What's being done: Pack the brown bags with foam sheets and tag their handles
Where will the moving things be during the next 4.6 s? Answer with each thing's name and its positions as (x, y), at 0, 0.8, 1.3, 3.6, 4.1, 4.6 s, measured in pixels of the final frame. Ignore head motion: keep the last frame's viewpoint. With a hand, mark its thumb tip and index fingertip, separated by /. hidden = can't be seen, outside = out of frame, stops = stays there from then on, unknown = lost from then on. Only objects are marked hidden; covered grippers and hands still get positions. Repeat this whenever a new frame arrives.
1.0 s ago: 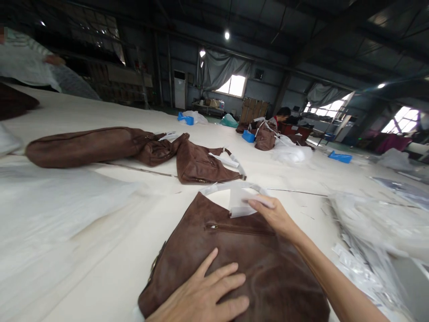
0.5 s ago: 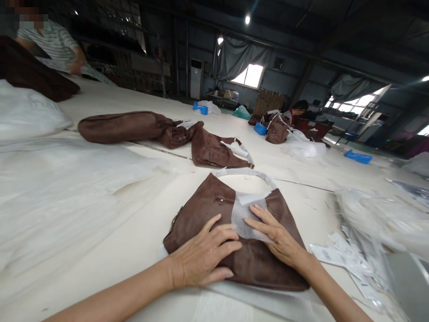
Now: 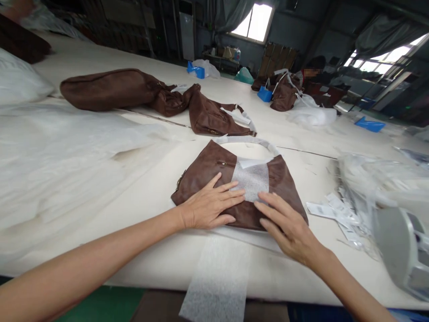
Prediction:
white foam sheet strip: (251, 181) (254, 182) (246, 196) hidden hidden (250, 192)
right hand: (266, 225)/(253, 207) (257, 282)/(238, 269) (252, 192)/(256, 199) outside unknown

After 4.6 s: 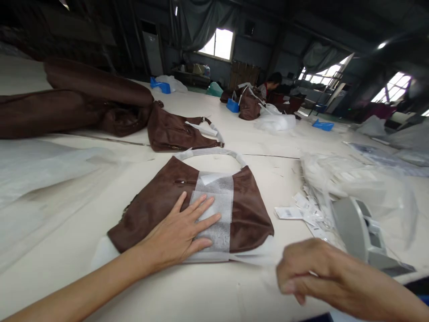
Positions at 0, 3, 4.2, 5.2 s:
left hand: (210, 243)/(221, 217) (211, 243)/(222, 217) (211, 244)/(221, 217) (180, 234)/(192, 213)
right hand: (286, 283)/(294, 312) (264, 238)/(271, 252) (205, 182)/(215, 183) (192, 232)/(190, 203)

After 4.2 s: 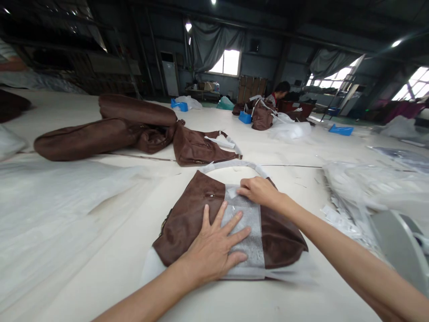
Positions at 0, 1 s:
left hand: (246, 258)/(253, 230) (218, 246)/(227, 226)
right hand: (235, 194)/(241, 194) (229, 245)/(223, 215)

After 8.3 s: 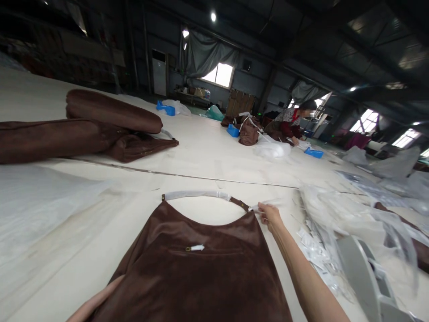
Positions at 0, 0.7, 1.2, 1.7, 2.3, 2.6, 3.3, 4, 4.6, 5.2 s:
brown bag with wrapped handle: hidden (210, 257) (241, 268) (241, 268) (241, 268) (241, 268) (241, 268) (172, 297) (200, 306) (198, 288)
white barcode hang tag: hidden (297, 251) (297, 251) (297, 251) (306, 237) (306, 228) (302, 248) outside outside outside

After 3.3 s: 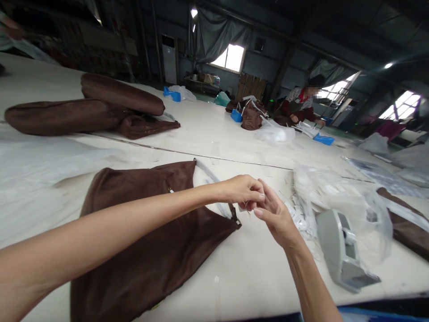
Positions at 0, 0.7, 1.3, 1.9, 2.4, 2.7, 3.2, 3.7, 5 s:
brown bag with wrapped handle: (144, 241) (152, 225) (160, 218) (156, 207) (152, 209) (149, 212) (149, 211) (148, 212) (138, 217)
white barcode hang tag: (261, 204) (288, 287) (266, 269) (242, 257) (232, 264) (234, 265) (232, 257) (224, 261) (227, 270)
left hand: (265, 200)/(263, 204) (248, 214)/(234, 216) (243, 197)/(236, 202) (235, 197)/(226, 203) (220, 210)/(224, 208) (222, 204)/(221, 211) (216, 189)/(211, 194) (214, 182)/(206, 187) (218, 186)/(214, 193)
right hand: (255, 210)/(256, 183) (268, 228)/(270, 238) (262, 222)/(257, 223) (236, 211)/(229, 219) (228, 214)/(225, 217) (228, 215)/(227, 219) (232, 218)/(227, 223) (234, 218)/(230, 225) (223, 212)/(215, 216)

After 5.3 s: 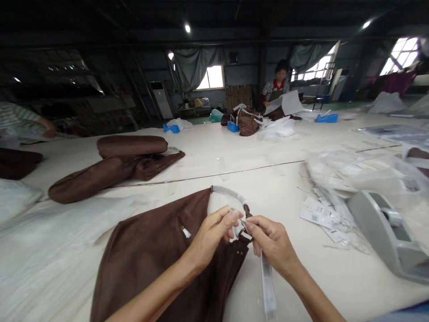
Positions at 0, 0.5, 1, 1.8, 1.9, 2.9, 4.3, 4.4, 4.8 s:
brown bag with wrapped handle: (164, 259) (166, 259) (172, 251) (178, 236) (177, 233) (180, 240) (180, 252) (180, 251) (174, 255)
white barcode hang tag: (268, 286) (279, 283) (274, 261) (264, 230) (260, 232) (263, 241) (309, 242) stops
left hand: (239, 214)/(243, 220) (250, 224)/(246, 233) (251, 217)/(248, 227) (253, 229)/(253, 214) (255, 231)/(254, 214) (263, 244)/(269, 234) (219, 192)/(229, 186) (221, 192)/(232, 190) (224, 190)/(228, 191)
right hand: (246, 224)/(241, 231) (252, 218)/(252, 229) (272, 267)/(270, 236) (268, 231)/(264, 239) (266, 232)/(266, 242) (275, 238)/(272, 245) (265, 222)/(265, 224) (254, 224)/(259, 225) (268, 234)/(268, 234)

